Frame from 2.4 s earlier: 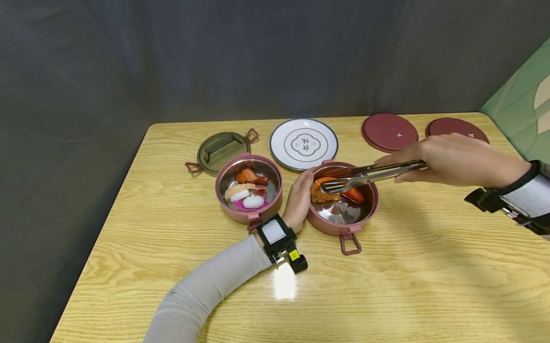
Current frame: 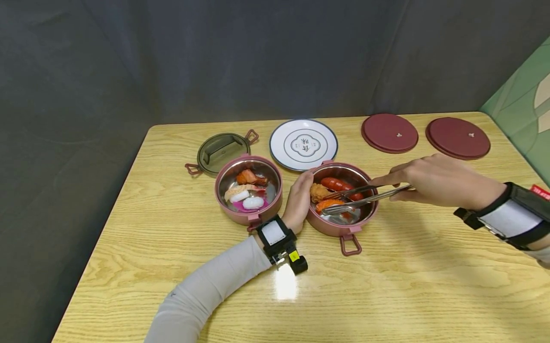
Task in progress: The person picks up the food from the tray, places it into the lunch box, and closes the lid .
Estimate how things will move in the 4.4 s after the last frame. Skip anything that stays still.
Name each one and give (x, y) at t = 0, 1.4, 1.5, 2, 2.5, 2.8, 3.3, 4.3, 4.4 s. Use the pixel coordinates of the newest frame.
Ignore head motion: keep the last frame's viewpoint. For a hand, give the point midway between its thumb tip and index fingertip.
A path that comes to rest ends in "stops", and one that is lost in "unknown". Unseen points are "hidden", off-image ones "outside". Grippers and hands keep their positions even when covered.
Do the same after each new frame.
metal tongs: (365, 196) (381, 184) (382, 176) (362, 146) (350, 147) (349, 150) (350, 153) (354, 155) (354, 155)
right hand: (388, 198) (404, 189) (405, 183) (381, 155) (366, 153) (362, 155) (362, 157) (391, 125) unknown

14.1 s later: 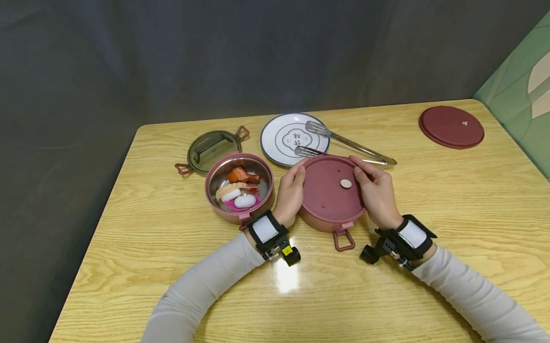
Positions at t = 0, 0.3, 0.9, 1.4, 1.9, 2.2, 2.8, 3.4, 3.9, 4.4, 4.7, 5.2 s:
pink lunch box tier with sausage: (331, 225) (331, 225) (335, 227) (339, 230) (336, 230) (333, 228) (340, 231) stops
left hand: (311, 161) (313, 161) (311, 170) (316, 174) (328, 155) (325, 160) (311, 177) stops
right hand: (360, 160) (359, 160) (351, 160) (353, 156) (381, 171) (370, 168) (347, 161) (395, 160) (395, 181) (389, 175) (378, 170) (368, 175)

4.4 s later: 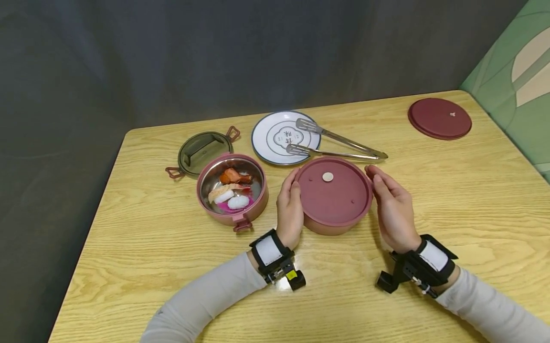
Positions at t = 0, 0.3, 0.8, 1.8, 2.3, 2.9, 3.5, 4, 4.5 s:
left hand: (303, 173) (303, 174) (305, 173) (288, 177) (300, 174) (309, 172) stops
right hand: (380, 170) (370, 166) (359, 171) (360, 171) (361, 170) (361, 167) (363, 159) (415, 114) (434, 98)

